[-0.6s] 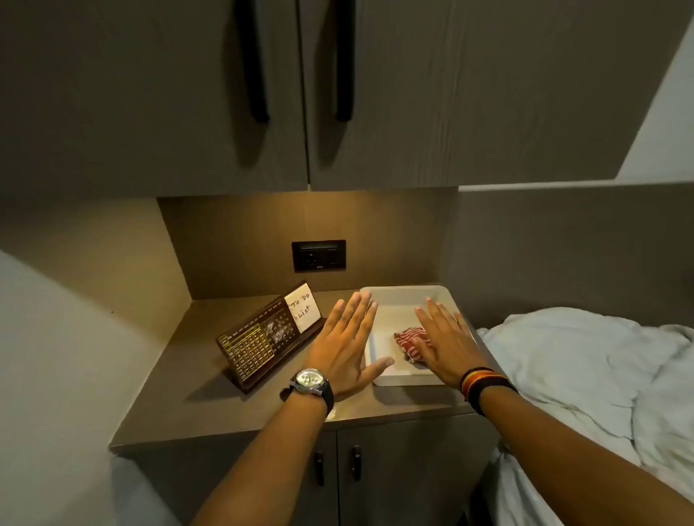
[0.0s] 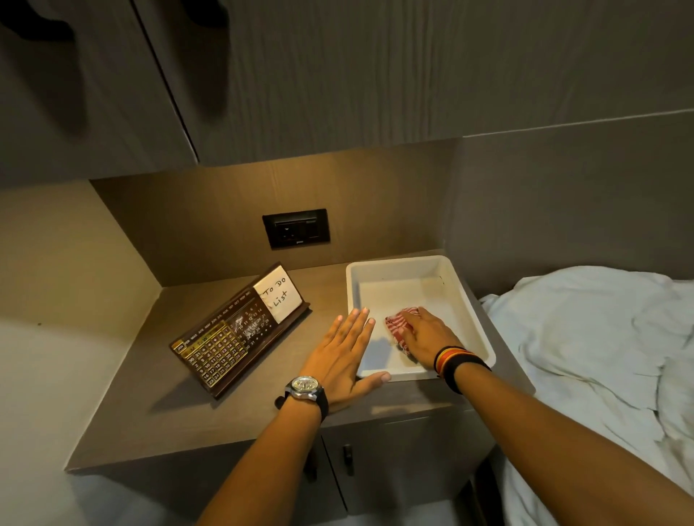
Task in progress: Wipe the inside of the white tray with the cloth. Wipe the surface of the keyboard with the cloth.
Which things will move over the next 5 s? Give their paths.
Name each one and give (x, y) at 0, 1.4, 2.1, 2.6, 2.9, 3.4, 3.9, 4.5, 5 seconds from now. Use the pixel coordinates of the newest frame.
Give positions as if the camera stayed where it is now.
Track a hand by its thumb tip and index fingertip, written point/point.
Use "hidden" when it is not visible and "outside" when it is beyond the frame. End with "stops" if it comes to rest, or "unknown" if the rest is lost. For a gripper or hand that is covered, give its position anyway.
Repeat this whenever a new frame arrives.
red and white striped cloth: (401, 328) (272, 315) (281, 316) (263, 322) (262, 324) (277, 324) (279, 336) (270, 336) (257, 314)
brown keyboard-like desk calendar with to-do note: (241, 331) (238, 333) (253, 338) stops
left hand: (386, 371)/(371, 317) (207, 371)/(221, 294) (235, 394)/(234, 294) (235, 394)/(237, 294) (237, 395)/(235, 294) stops
right hand: (402, 326)/(404, 312) (266, 323)/(278, 302) (270, 332)/(281, 306) (260, 337)/(264, 303) (266, 343)/(261, 311) (277, 343)/(270, 314) (274, 376)/(267, 343) (261, 365)/(264, 328) (252, 335)/(258, 296)

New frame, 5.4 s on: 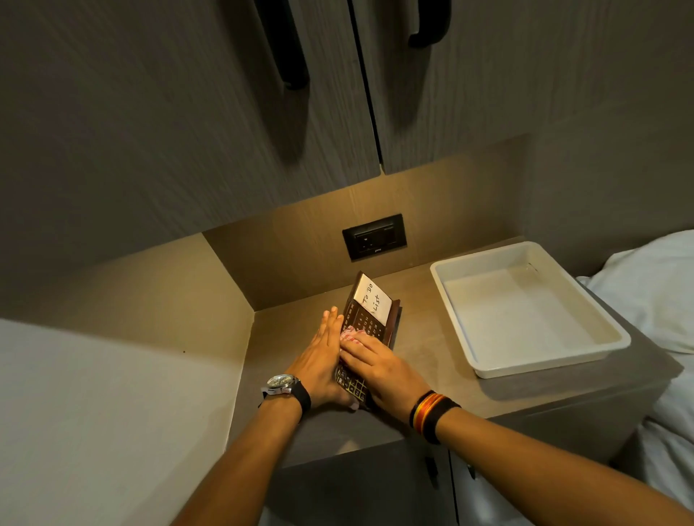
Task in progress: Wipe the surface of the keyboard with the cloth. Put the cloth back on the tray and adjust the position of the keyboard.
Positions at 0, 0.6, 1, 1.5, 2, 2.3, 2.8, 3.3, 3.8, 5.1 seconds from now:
red and white striped cloth: (350, 337) (355, 340) (358, 341) (362, 343) (369, 372) (432, 297) (501, 305) (505, 308) stops
left hand: (363, 401)/(337, 307) (367, 400)/(341, 307) (366, 400)/(336, 308) (366, 399)/(339, 306) (368, 397)/(342, 306) (401, 373)/(364, 293) (505, 356)/(456, 305) (477, 342)/(432, 302) (397, 383)/(338, 377) (310, 330)/(293, 326)
right hand: (354, 386)/(339, 344) (361, 333)/(354, 298) (358, 359)/(349, 322) (360, 394)/(349, 347) (374, 390)/(363, 347) (440, 308)/(440, 274) (500, 310)/(498, 305) (465, 311)/(459, 283) (378, 282)/(384, 274) (407, 305)/(412, 297)

